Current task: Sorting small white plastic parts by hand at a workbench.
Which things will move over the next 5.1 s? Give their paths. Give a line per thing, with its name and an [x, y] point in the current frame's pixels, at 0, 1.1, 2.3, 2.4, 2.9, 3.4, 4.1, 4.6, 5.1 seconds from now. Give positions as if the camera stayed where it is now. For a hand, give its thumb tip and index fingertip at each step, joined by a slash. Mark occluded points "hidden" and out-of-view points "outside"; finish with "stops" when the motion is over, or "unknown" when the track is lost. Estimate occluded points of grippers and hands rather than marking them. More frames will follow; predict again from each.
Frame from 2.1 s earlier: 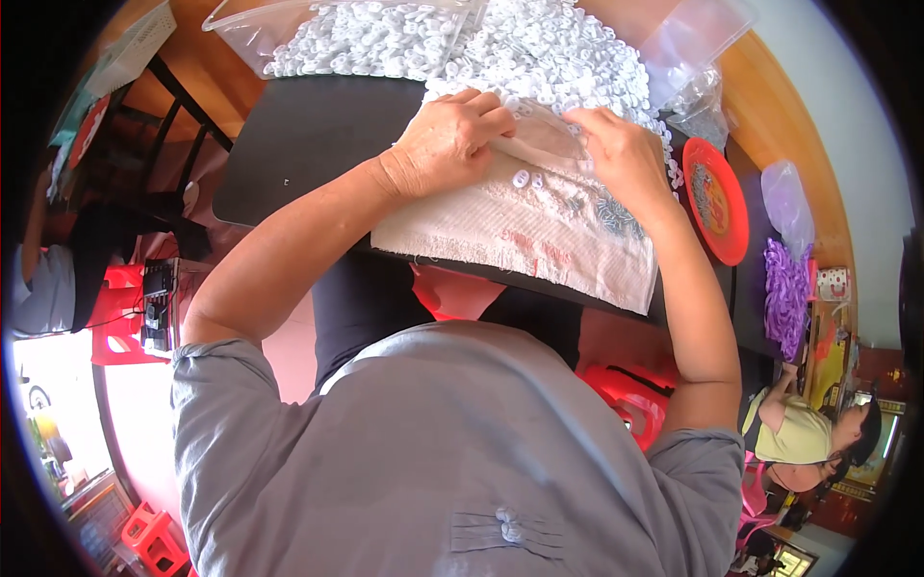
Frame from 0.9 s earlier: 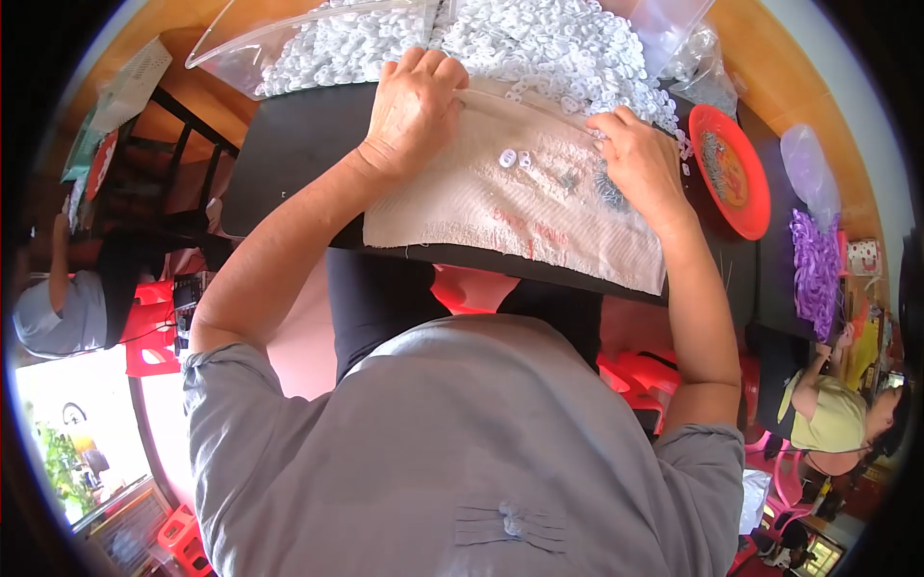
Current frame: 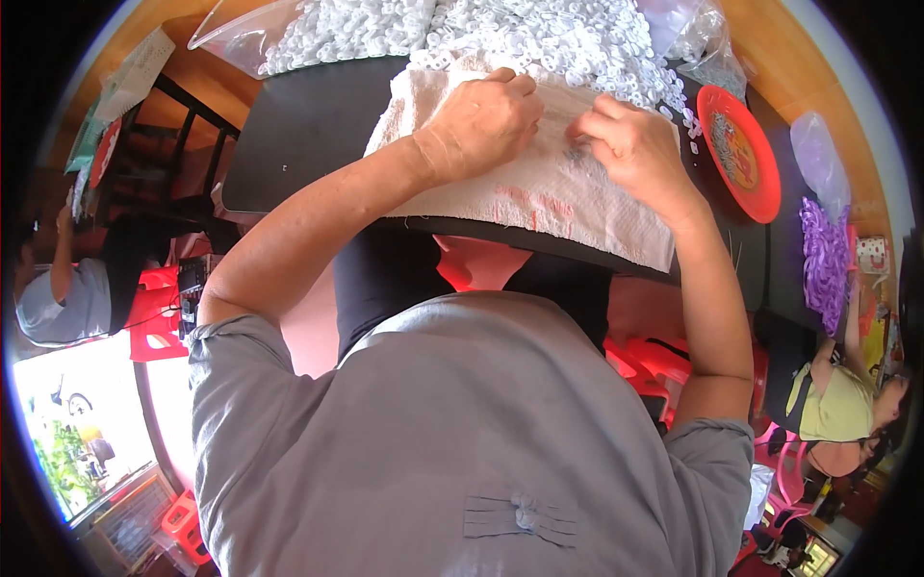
tiny metal spring: hidden [546, 75] [573, 81] [569, 78] [551, 71] [543, 60] [545, 64] [543, 66] [530, 69]
left hand: [526, 126]/[526, 117] [539, 67]/[544, 79] [520, 126]/[523, 115] [542, 110]/[536, 101] [546, 79]/[542, 77] [536, 59]/[539, 67] [533, 61]/[534, 68] [533, 65]/[533, 71] [530, 74]/[528, 77]
right hand: [599, 133]/[585, 131] [567, 76]/[564, 66] [573, 83]/[574, 76] [573, 81]/[571, 74] [558, 69]/[560, 63] [555, 64]/[558, 57] [555, 64]/[556, 65] [552, 67]/[557, 66] [552, 78]/[542, 70]

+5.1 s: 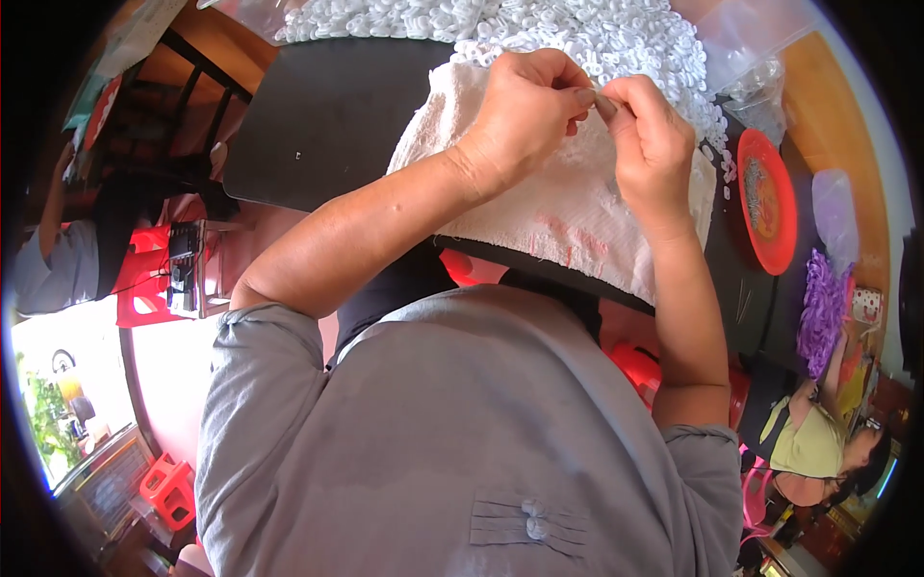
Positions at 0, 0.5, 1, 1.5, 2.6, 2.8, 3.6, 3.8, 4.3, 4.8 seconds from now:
small white oval plastic part: hidden hidden hidden [541, 141] [528, 130] [525, 127] [556, 131] [564, 132] [595, 113] [627, 96]
tiny metal spring: [595, 92] [604, 87] [597, 88] [565, 52] [570, 51] [565, 49] [538, 26] [554, 39] [569, 55] [597, 81]
left hand: [594, 97]/[590, 99] [592, 88]/[589, 92] [590, 90]/[584, 97] [563, 50]/[558, 60] [565, 52]/[560, 59] [562, 49]/[556, 56] [534, 28]/[532, 36] [549, 38]/[546, 44] [564, 56]/[560, 63] [586, 76]/[586, 86]
right hand: [616, 107]/[610, 98] [617, 93]/[616, 89] [607, 95]/[601, 93] [565, 137]/[561, 128] [570, 129]/[568, 122] [559, 131]/[552, 125] [548, 125]/[540, 114] [576, 133]/[576, 124] [587, 133]/[585, 126] [627, 97]/[621, 98]

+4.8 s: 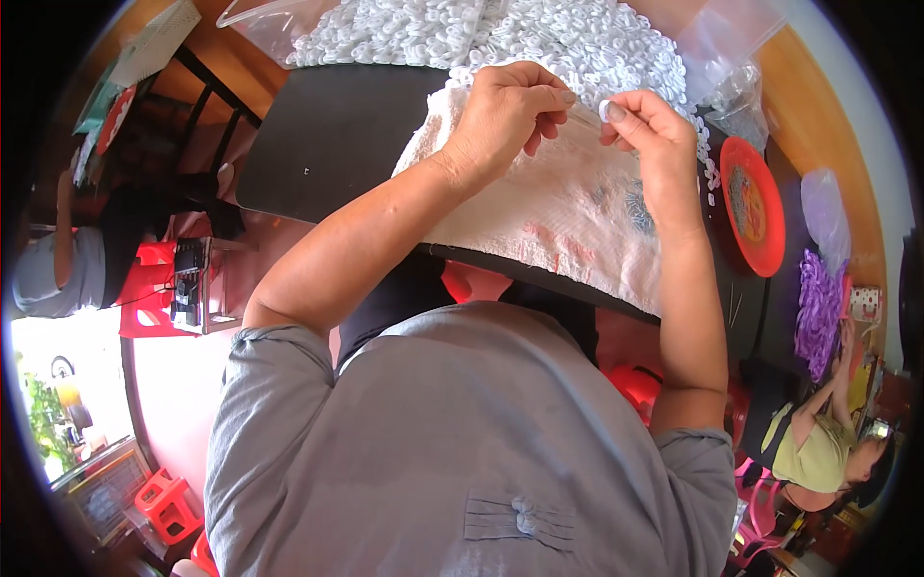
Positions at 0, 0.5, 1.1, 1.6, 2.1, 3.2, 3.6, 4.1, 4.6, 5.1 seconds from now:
small white oval plastic part: [605, 110] [607, 111] [599, 108] [605, 114] [598, 119] [599, 128] [604, 111] [604, 115] [621, 105] [612, 110]
left hand: [567, 94]/[568, 104] [575, 103]/[572, 114] [588, 106]/[584, 114] [591, 114]/[583, 120] [587, 119]/[578, 126] [610, 149]/[607, 119] [606, 129]/[591, 113] [597, 123]/[583, 126] [588, 118]/[577, 119] [590, 119]/[581, 123]
right hand: [606, 111]/[602, 113] [611, 107]/[600, 109] [609, 106]/[599, 110] [613, 107]/[603, 111] [603, 110]/[597, 121] [613, 115]/[596, 130] [622, 112]/[604, 125] [613, 114]/[600, 121] [630, 105]/[615, 109] [624, 106]/[611, 117]

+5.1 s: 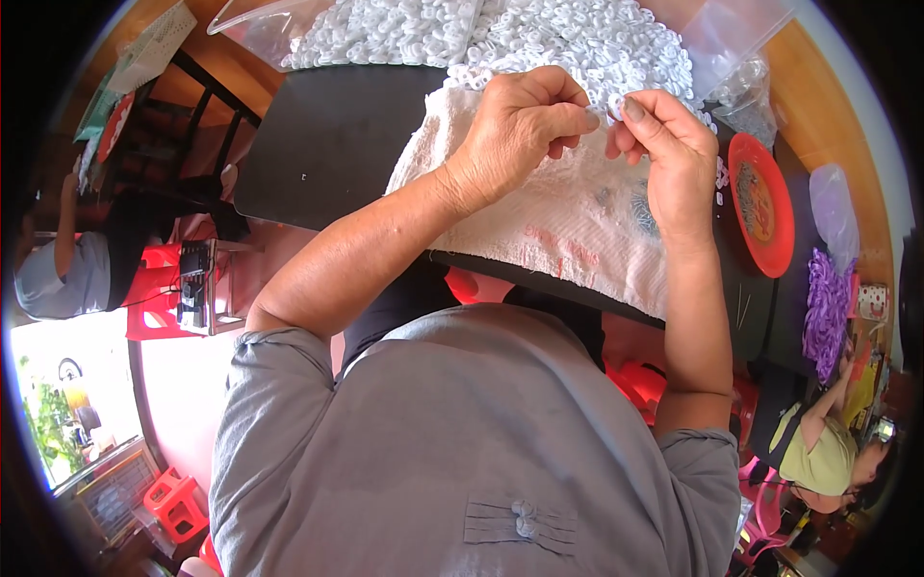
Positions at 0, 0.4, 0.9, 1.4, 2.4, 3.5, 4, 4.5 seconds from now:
small white oval plastic part: [615, 108] [602, 116] [613, 122] [611, 114] [580, 152] stops
left hand: [593, 117]/[584, 121] [594, 123]/[584, 126] [615, 144]/[611, 108] [600, 123]/[588, 124] [587, 121]/[577, 126] [588, 119]/[579, 124] [581, 119]/[572, 126] [572, 102]/[565, 112]
right hand: [629, 103]/[615, 115] [616, 112]/[604, 123] [631, 110]/[616, 128] [623, 111]/[612, 121] [609, 119]/[603, 122] [604, 117]/[598, 120] [596, 121]/[589, 125] [595, 114]/[588, 114]

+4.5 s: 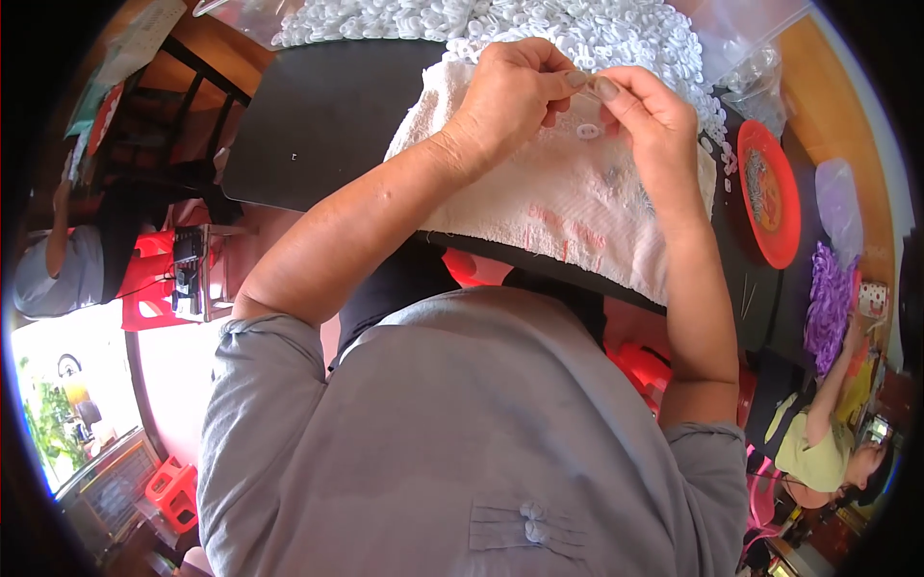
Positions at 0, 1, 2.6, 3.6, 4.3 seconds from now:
small white oval plastic part: [588, 130] [614, 80] [616, 110] hidden hidden
left hand: [579, 77]/[572, 87] [590, 71]/[581, 85] [635, 134]/[626, 101] outside [571, 76]/[566, 65]
right hand: [604, 91]/[596, 91] [626, 79]/[616, 82] [632, 99]/[615, 113] [618, 170]/[617, 157] [624, 128]/[609, 110]

